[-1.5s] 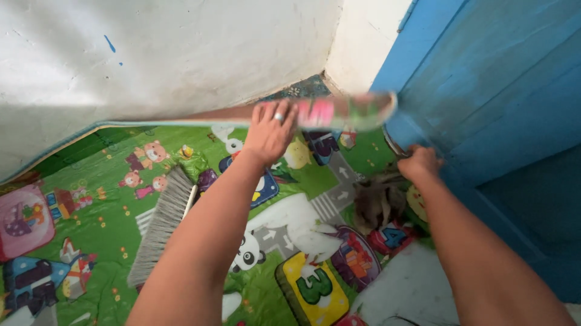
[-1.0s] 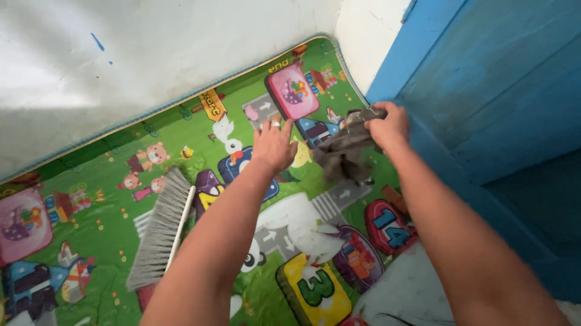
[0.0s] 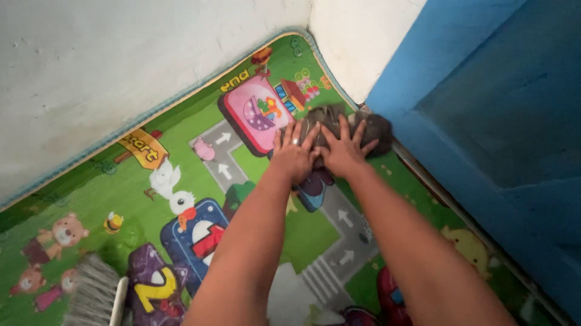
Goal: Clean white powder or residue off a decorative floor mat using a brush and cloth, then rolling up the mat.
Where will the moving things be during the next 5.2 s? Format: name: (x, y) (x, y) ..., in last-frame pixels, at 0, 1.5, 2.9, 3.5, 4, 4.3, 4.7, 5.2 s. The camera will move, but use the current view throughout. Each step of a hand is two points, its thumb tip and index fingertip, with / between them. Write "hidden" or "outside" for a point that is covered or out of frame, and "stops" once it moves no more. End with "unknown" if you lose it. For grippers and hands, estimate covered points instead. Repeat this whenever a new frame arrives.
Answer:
dark gray-brown cloth: (347, 129) (266, 100) (360, 197) (365, 225) (382, 240) (389, 190) (344, 163) (170, 258)
left hand: (318, 151)/(317, 124) (243, 128)/(240, 95) (323, 221)/(328, 185) (331, 248)/(338, 214) (340, 262)/(350, 227) (354, 209)/(360, 175) (308, 189)/(304, 156) outside
right hand: (319, 151)/(321, 126) (247, 124)/(247, 98) (328, 214)/(332, 186) (336, 243)/(345, 213) (347, 256)/(354, 227) (357, 203)/(365, 176) (308, 184)/(313, 154) (160, 283)/(153, 253)

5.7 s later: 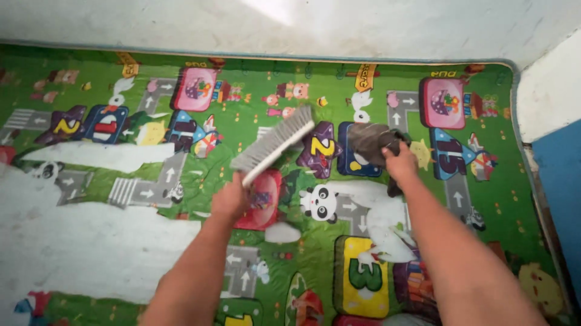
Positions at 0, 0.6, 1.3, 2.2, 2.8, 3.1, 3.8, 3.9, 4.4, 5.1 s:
white hand brush with gray bristles: (271, 149) (359, 163) (421, 147) (484, 160) (485, 135) (529, 192) (549, 200) (567, 237) (547, 270) outside
dark gray-brown cloth: (376, 147) (414, 139) (495, 159) (570, 201) outside outside outside outside outside outside
left hand: (246, 188)/(238, 185) (332, 195)/(330, 185) (384, 184)/(381, 175) (426, 186)/(427, 183) (455, 166)/(451, 163) (480, 197)/(475, 199) (509, 231)/(504, 227) (521, 263)/(513, 253) (481, 276)/(481, 271) (556, 290)/(555, 280)
right hand: (383, 150)/(399, 141) (426, 144)/(440, 136) (500, 168)/(530, 160) (578, 214)/outside outside outside outside outside outside outside

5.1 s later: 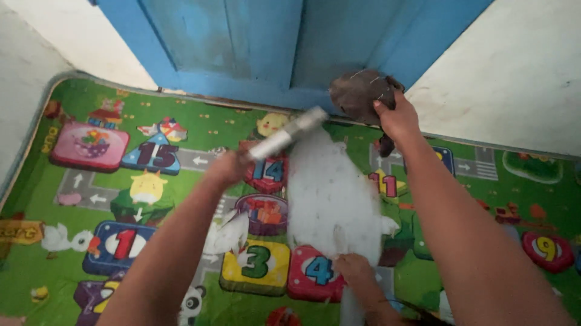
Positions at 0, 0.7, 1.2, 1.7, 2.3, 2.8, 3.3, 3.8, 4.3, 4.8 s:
white hand brush with gray bristles: (281, 139) (322, 159) (378, 179) (308, 156) (195, 155) (243, 145) (195, 148) (86, 163) (127, 127) (78, 126)
dark gray-brown cloth: (363, 97) (376, 101) (395, 88) (371, 96) (346, 99) (331, 93) (301, 86) (224, 85) (197, 78) (182, 76)
left hand: (254, 165)/(248, 157) (288, 172)/(282, 165) (353, 191)/(344, 189) (275, 176)/(267, 172) (207, 198)/(203, 196) (275, 170)/(268, 166) (225, 177)/(226, 179) (135, 195)/(136, 195) (150, 173)/(149, 173) (101, 163)/(104, 163)
right hand: (376, 103)/(387, 92) (385, 110)/(401, 97) (403, 100)/(422, 84) (379, 106)/(391, 90) (355, 108)/(367, 90) (338, 100)/(352, 81) (311, 92)/(322, 69) (235, 85)/(241, 62) (207, 77)/(213, 56) (191, 75)/(196, 58)

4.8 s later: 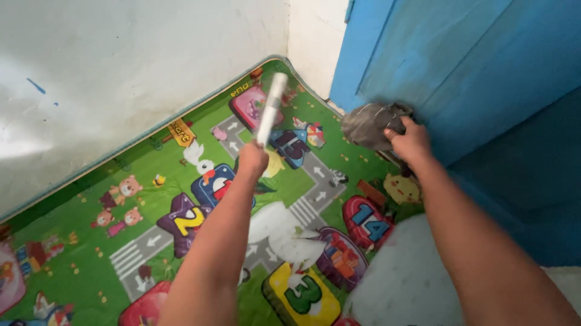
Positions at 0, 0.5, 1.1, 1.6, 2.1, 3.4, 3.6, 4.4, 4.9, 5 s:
white hand brush with gray bristles: (270, 111) (285, 121) (284, 144) (320, 151) (317, 172) (154, 202) (82, 239) outside outside outside
dark gray-brown cloth: (374, 126) (381, 121) (378, 118) (383, 123) (366, 128) (253, 154) (196, 175) (30, 283) (5, 307) (55, 302)
left hand: (263, 147)/(262, 146) (287, 157)/(286, 158) (278, 166)/(275, 168) (316, 186)/(311, 183) (311, 205)/(309, 203) (183, 216)/(175, 208) (151, 239)/(133, 234) outside outside (57, 311)/(10, 311)
right hand: (385, 131)/(396, 118) (391, 127)/(407, 114) (388, 124)/(400, 112) (394, 128)/(408, 116) (378, 130)/(390, 116) (276, 143)/(281, 122) (228, 158)/(229, 135) (106, 236)/(108, 208) (80, 243)/(77, 212) (76, 243)/(70, 210)

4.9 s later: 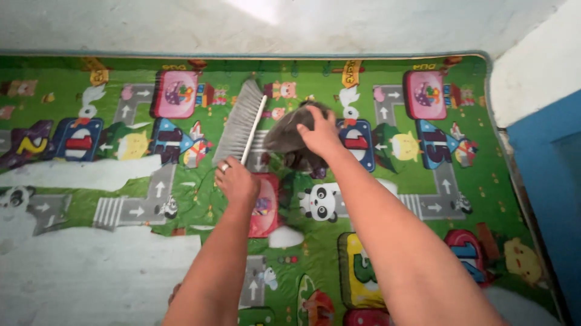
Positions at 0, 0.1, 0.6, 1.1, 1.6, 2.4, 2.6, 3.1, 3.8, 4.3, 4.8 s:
white hand brush with gray bristles: (242, 129) (264, 117) (264, 117) (264, 117) (264, 117) (193, 123) (179, 131) (33, 174) (6, 176) (48, 173) (48, 173)
dark gray-brown cloth: (293, 136) (320, 154) (320, 154) (320, 154) (320, 154) (250, 138) (234, 151) (106, 172) (50, 174) (91, 161) (91, 161)
left hand: (246, 175)/(230, 161) (255, 162)/(236, 142) (324, 121)/(314, 96) (347, 120)/(342, 85) (287, 121)/(275, 90) (212, 186)/(199, 148) (197, 183)/(191, 154) (92, 216)/(66, 186) (45, 207)/(16, 194) (101, 159)/(83, 135) (162, 114)/(139, 87)
right hand: (299, 127)/(309, 104) (298, 126)/(308, 100) (321, 117)/(324, 86) (351, 116)/(355, 86) (296, 128)/(296, 97) (253, 152)/(250, 129) (243, 154)/(238, 139) (136, 171)/(132, 139) (66, 174)/(74, 147) (123, 151)/(114, 117) (151, 113)/(141, 78)

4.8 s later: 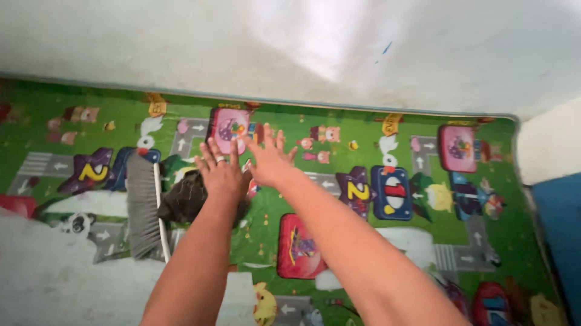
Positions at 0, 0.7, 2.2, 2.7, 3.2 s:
left hand: (251, 166)/(232, 138) (249, 172)/(232, 106) unknown
right hand: (249, 169)/(242, 134) (271, 167)/(260, 97) unknown

